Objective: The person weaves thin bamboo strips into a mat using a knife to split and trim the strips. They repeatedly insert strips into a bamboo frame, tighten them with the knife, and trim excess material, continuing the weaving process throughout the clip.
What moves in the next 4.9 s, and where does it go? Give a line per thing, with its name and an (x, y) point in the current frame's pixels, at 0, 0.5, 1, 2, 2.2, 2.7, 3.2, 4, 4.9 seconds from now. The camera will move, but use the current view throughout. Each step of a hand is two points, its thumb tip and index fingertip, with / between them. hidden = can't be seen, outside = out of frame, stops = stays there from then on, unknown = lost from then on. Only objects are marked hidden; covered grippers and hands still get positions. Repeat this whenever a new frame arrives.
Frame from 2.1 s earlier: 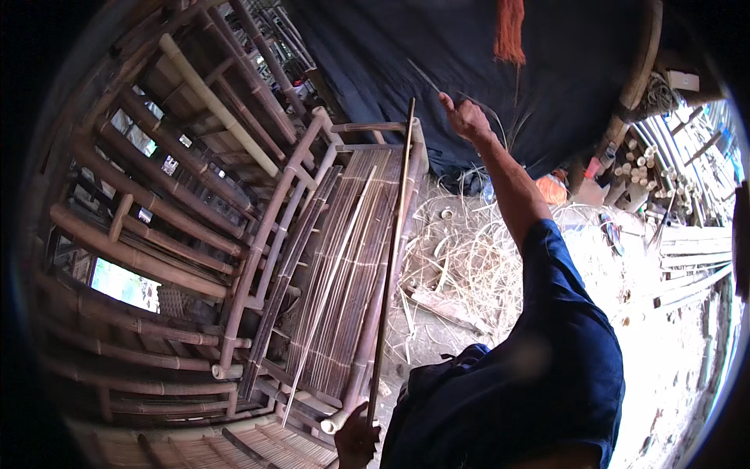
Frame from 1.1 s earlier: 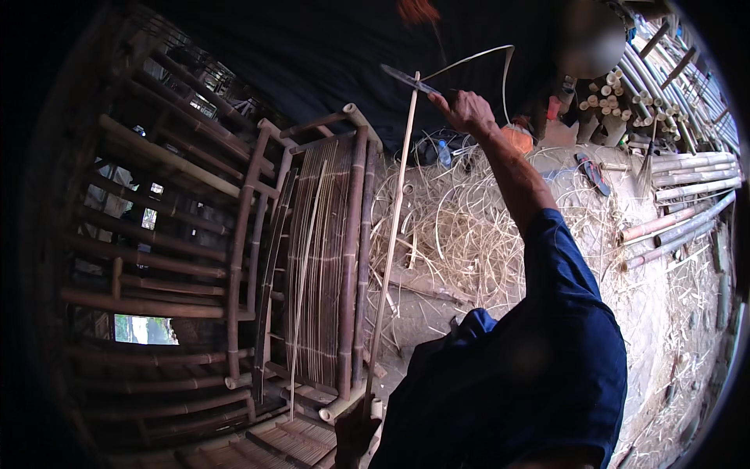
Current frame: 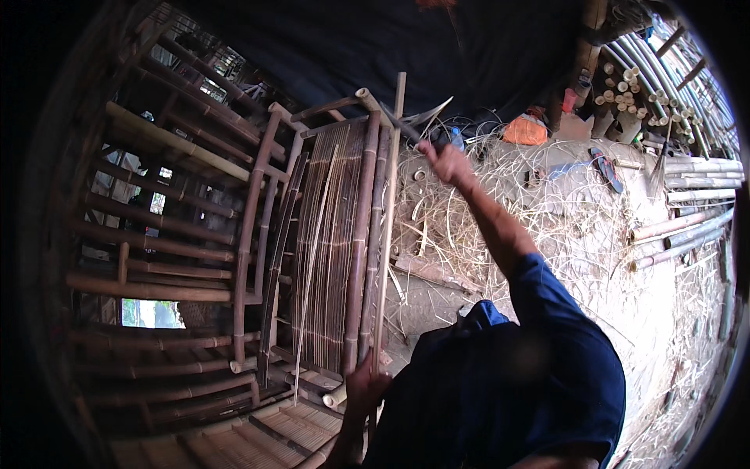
large knife with dark handle: (408, 130) (482, 132) (450, 150) (425, 191) (405, 257) (399, 223) (380, 267) (375, 244) (441, 154)
long thin bamboo strip: (386, 246) (394, 244) (400, 239) (359, 242) (248, 345) (375, 279) (364, 263) (366, 278) (419, 265)
left hand: (384, 369)/(379, 344) (380, 383)/(375, 367) (393, 361)/(394, 356) (365, 362)/(368, 360) (285, 354)/(288, 346) (402, 323)/(379, 302) (379, 295)/(380, 286) (387, 345)/(377, 322) (394, 409)/(395, 390)
right hand: (421, 143)/(436, 158) (473, 111)/(475, 128) (436, 158)/(430, 168) (420, 221)/(418, 225) (406, 287)/(415, 285) (381, 243)/(388, 253) (390, 276)/(411, 260) (388, 266)/(413, 249) (432, 162)/(433, 178)

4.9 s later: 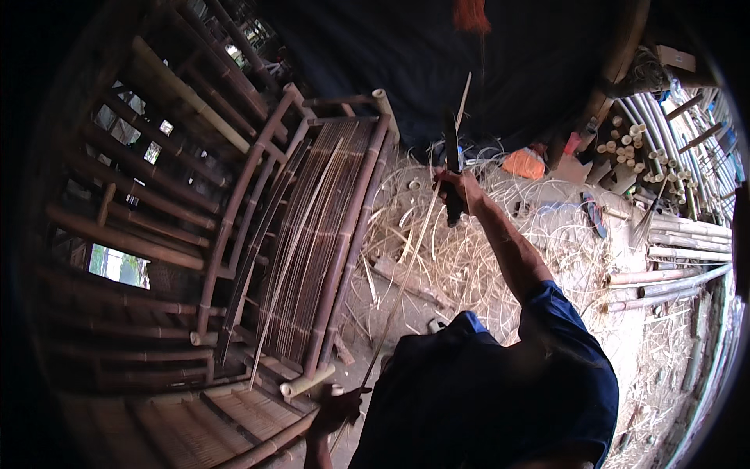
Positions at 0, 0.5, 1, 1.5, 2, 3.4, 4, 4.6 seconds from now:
large knife with dark handle: (452, 162) (367, 259) (401, 208) (446, 206) (434, 187) (401, 210) (394, 213) (416, 181)
long thin bamboo strip: (412, 260) (376, 270) (385, 275) (379, 283) (398, 263) (387, 237) (382, 260) (373, 263)
left hand: (363, 404)/(366, 384) (375, 289)/(383, 283) (374, 347)/(375, 332) (375, 332)/(381, 327) (338, 389)/(357, 406) (365, 386)/(359, 362) (379, 284)/(379, 269) (365, 336)/(372, 339)
right hand: (443, 167)/(439, 182) (383, 265)/(401, 246) (415, 211)/(432, 210) (434, 220)/(438, 231) (418, 194)/(418, 206) (424, 206)/(436, 205) (383, 223)/(387, 237) (416, 180)/(433, 196)

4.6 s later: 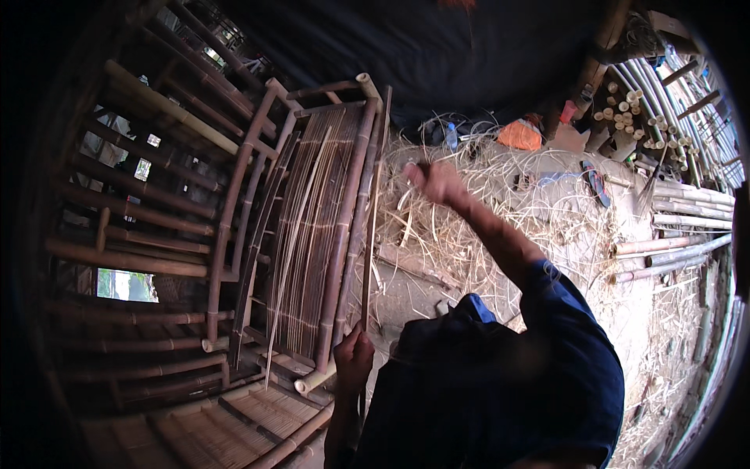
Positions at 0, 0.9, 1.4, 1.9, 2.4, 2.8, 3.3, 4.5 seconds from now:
large knife with dark handle: (404, 168) (415, 224) (410, 160) (390, 235) (449, 133) (447, 172) (426, 189) (385, 180)
long thin bamboo strip: (368, 258) (398, 267) (394, 250) (382, 260) (404, 238) (384, 246) (399, 252) (367, 250)
left hand: (366, 333)/(374, 334) (374, 302)/(388, 313) (378, 331)/(384, 341) (377, 305)/(376, 312) (344, 392)/(342, 393) (384, 327)/(378, 321) (389, 338)/(386, 318) (363, 306)/(368, 292)
right hand: (404, 167)/(424, 181) (401, 239)/(405, 250) (414, 176)/(436, 175) (399, 246)/(423, 243) (458, 138)/(481, 148) (453, 172)/(463, 183) (435, 197)/(451, 209) (400, 188)/(424, 197)

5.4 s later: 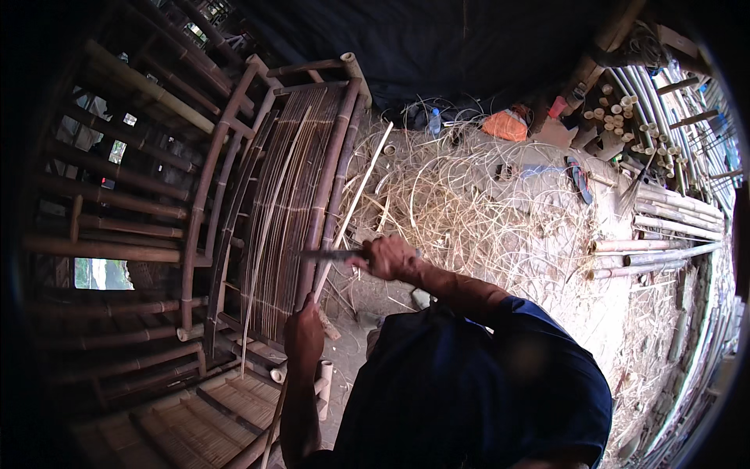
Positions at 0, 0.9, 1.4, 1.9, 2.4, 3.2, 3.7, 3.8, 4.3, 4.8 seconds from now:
large knife with dark handle: (342, 254) (479, 105) (453, 211) (328, 255) (271, 201) (259, 159) (254, 179) (241, 200) (251, 231) (247, 226)
long thin bamboo strip: (325, 272) (359, 263) (340, 258) (224, 308) (251, 273) (237, 207) (238, 252) (235, 256) (248, 269) (252, 264)
left hand: (315, 310)/(312, 296) (307, 410)/(301, 397) (330, 348)/(324, 339) (227, 304)/(228, 295) (266, 304)/(254, 287) (209, 310)/(213, 319) (220, 300)/(222, 309) (224, 296)/(225, 305) (244, 287)/(247, 294) (248, 281)/(253, 287)
right hand: (350, 262)/(381, 261) (481, 111)/(498, 129) (447, 220)/(444, 227) (322, 279)/(332, 285) (263, 216)/(267, 223) (253, 173)/(255, 177) (260, 188)/(266, 182) (245, 203)/(249, 197) (254, 230)/(254, 222) (250, 227)/(250, 221)

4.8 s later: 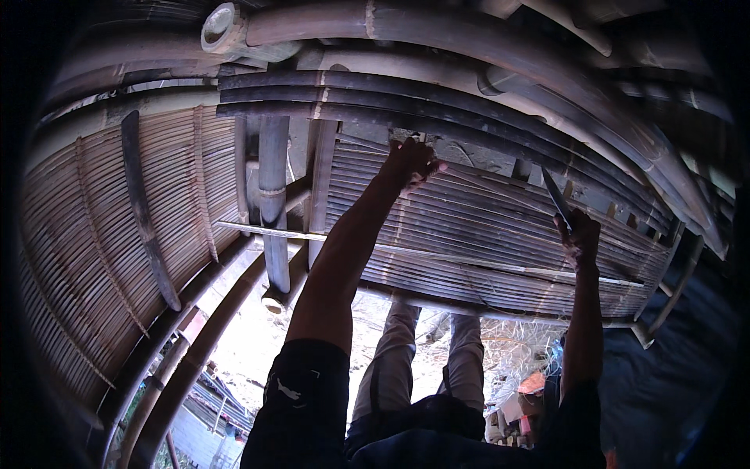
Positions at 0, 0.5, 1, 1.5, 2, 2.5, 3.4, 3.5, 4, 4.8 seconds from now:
large knife with dark handle: (560, 205) (541, 250) (478, 361) (461, 365) (522, 416) (508, 449) outside outside outside outside
long thin bamboo strip: (480, 185) (492, 174) (489, 174) hidden hidden hidden hidden hidden hidden hidden
long thin bamboo strip: (445, 257) (445, 257) (445, 257) (487, 268) (476, 355) (489, 455) outside outside outside outside
left hand: (444, 168)/(426, 161) (365, 135)/(348, 121) (396, 149)/(393, 144) (451, 267)/(452, 246) (414, 364)/(416, 357) (411, 433)/(417, 415) outside outside outside outside
right hand: (556, 219)/(567, 222) (538, 252)/(549, 234) (472, 369)/(479, 370) (446, 383)/(451, 385) (505, 417)/(500, 410) (497, 452)/(485, 447) outside/(400, 468) outside outside outside

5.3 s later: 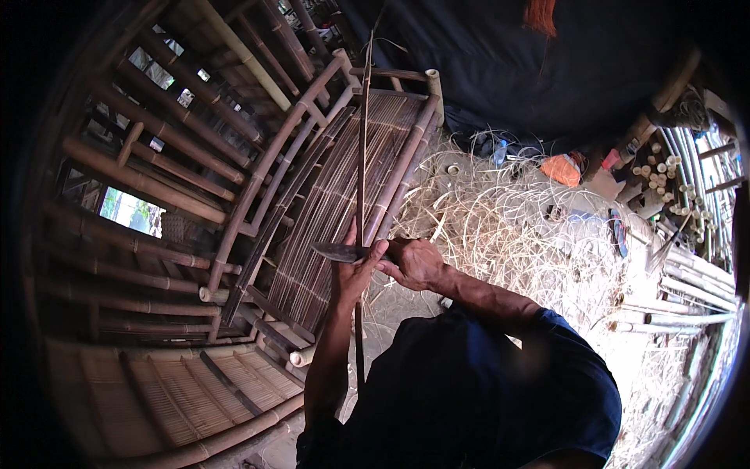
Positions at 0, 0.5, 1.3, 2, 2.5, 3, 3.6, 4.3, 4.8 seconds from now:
large knife with dark handle: (355, 253) (415, 122) (458, 59) (341, 255) (419, 105) (468, 60) (409, 139) (413, 252) (384, 182)
long thin bamboo strip: (360, 234) (375, 246) (394, 229) (347, 233) (387, 233) (386, 239) (376, 243) (300, 337) (370, 251)
left hand: (382, 244)/(357, 222) (372, 336)/(354, 298) (364, 352)/(360, 335) (357, 239)/(349, 228) (370, 356)/(364, 333) (370, 361)/(360, 340) (369, 356)/(356, 331) (328, 313)/(325, 305) (376, 289)/(357, 269)
right hand: (378, 268)/(389, 250) (416, 132)/(434, 150) (468, 67)/(484, 81) (362, 265)/(374, 242) (423, 114)/(448, 124) (474, 70)/(490, 90) (415, 146)/(437, 155) (400, 261)/(406, 268) (368, 202)/(374, 212)

